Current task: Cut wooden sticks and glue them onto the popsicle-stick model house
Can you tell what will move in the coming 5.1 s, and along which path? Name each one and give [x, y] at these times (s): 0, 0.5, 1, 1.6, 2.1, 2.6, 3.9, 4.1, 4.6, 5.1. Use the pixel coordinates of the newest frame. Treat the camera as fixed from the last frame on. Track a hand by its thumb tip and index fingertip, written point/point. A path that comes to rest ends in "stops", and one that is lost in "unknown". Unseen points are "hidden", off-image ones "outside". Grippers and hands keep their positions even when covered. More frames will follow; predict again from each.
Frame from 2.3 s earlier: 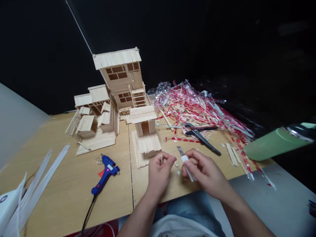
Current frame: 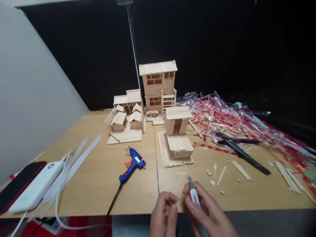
white utility knife: [195, 199] [219, 188] [221, 190] [213, 186] [220, 159] stops
black cutting pliers: [239, 151] [239, 151] [239, 151] [239, 151] [240, 148] hidden [253, 195] [250, 193] [251, 192] [247, 186]
short wooden stick: [175, 205] [184, 185] [195, 192] [193, 190] [186, 188] [187, 192] [232, 171] [230, 171] stops
left hand: [174, 194]/[176, 197] [176, 172]/[195, 174] [183, 180]/[200, 178] [195, 191]/[191, 193] [188, 190]/[185, 195] [188, 195]/[186, 200] [234, 173]/[229, 179] [232, 174]/[229, 180] [230, 172]/[228, 179] [230, 171]/[228, 179]
right hand: [190, 193]/[183, 193] [207, 185]/[199, 185] [199, 186]/[195, 187] [197, 182]/[193, 185] [235, 152]/[232, 139] unknown

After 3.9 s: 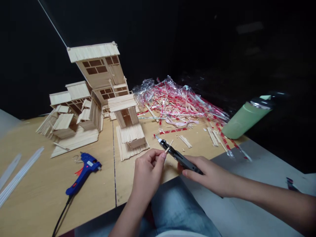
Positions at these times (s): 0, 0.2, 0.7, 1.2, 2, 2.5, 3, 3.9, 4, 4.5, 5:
white utility knife: [160, 140] [160, 140] [160, 140] [160, 140] [160, 140] [150, 142] [148, 131] [110, 129] [110, 129] [112, 135] [126, 120]
black cutting pliers: [186, 163] [184, 162] [184, 161] [183, 157] [184, 126] [187, 130] stops
short wooden stick: [167, 151] [166, 151] [166, 150] [168, 150] [118, 173] [118, 176] [118, 179] [124, 140] [125, 140] [121, 140] [125, 139]
left hand: [166, 153]/[167, 158] [166, 153]/[167, 159] [166, 152]/[167, 157] [167, 151]/[169, 157] [118, 173]/[122, 177] unknown
right hand: [182, 171]/[179, 171] [180, 170]/[181, 173] [178, 167]/[184, 174] [176, 164]/[184, 171] [181, 129]/[188, 123] [158, 144]/[162, 146] [158, 134]/[161, 136] [128, 140]/[126, 146] [128, 140]/[126, 147] [127, 143]/[128, 149] [143, 125]/[141, 130]

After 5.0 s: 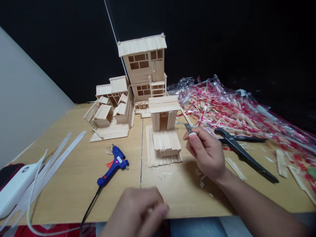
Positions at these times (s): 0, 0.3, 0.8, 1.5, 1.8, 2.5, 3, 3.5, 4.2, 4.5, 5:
white utility knife: [193, 135] [195, 144] [199, 147] [176, 139] [176, 141] [179, 144] [174, 146] [172, 151] [172, 157] [170, 159] [167, 159]
short wooden stick: [164, 147] [167, 147] [173, 147] [168, 144] [166, 143] [166, 144] [167, 145] [167, 150] [165, 153] [164, 155] [162, 155]
left hand: [166, 197]/[165, 212] [159, 221]/[163, 224] [177, 142]/[178, 137] [168, 144]/[170, 142] [167, 144]/[169, 144] [167, 145]/[168, 146] [169, 145]/[169, 149] [167, 148]/[167, 155] [165, 151]/[167, 157] [166, 155]/[168, 159] [164, 153]/[165, 159]
right hand: [191, 135]/[185, 140] [189, 139]/[181, 143] [173, 148]/[172, 149] [176, 146]/[171, 155] [171, 146]/[166, 155] [173, 146]/[167, 156] [172, 149]/[169, 160] [170, 155]/[170, 164] [169, 159]/[168, 165] [170, 162]/[166, 168] [168, 161]/[167, 169]

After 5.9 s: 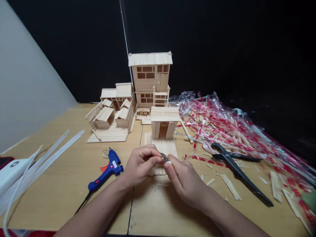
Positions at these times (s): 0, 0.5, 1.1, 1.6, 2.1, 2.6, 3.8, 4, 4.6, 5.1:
white utility knife: [168, 162] [166, 162] [167, 164] [170, 163] [169, 165] [168, 163] [193, 153] [195, 143] [194, 130] [181, 125]
short wooden stick: [162, 159] [161, 160] [162, 162] [162, 161] [163, 163] [164, 161] [179, 159] [163, 144] [165, 130] [161, 122]
left hand: [164, 158]/[163, 163] [163, 159]/[161, 164] [163, 161]/[164, 165] [164, 162]/[163, 163] [164, 164]/[163, 166] [164, 162]/[164, 162] [179, 161]/[178, 160] [164, 146]/[164, 148] [161, 132]/[165, 132] [153, 122]/[153, 122]
right hand: [164, 163]/[165, 172] [163, 165]/[164, 174] [164, 166]/[162, 171] [166, 164]/[167, 172] [165, 167]/[167, 176] [163, 166]/[162, 173] [186, 151]/[186, 160] [190, 147]/[197, 154] [181, 132]/[180, 130] [170, 125]/[170, 128]

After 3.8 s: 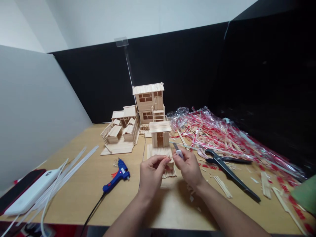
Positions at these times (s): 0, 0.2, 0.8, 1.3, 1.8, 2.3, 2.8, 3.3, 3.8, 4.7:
white utility knife: [179, 153] [184, 148] [179, 137] [171, 134] [168, 134] [171, 132] [172, 131] [172, 132] [170, 133] [170, 134]
short wooden stick: [169, 158] [158, 148] [160, 139] [157, 133] [156, 134] [157, 133] [161, 133] stops
left hand: [168, 158]/[169, 160] [157, 149]/[159, 151] [157, 140]/[160, 141] [150, 133]/[151, 134] [151, 135]/[151, 136] [150, 135]/[151, 137] [157, 133]/[158, 132] stops
right hand: [174, 152]/[176, 160] [181, 151]/[186, 156] [170, 139]/[170, 138] [163, 135]/[164, 138] [162, 135]/[161, 136] [165, 133]/[165, 136] stops

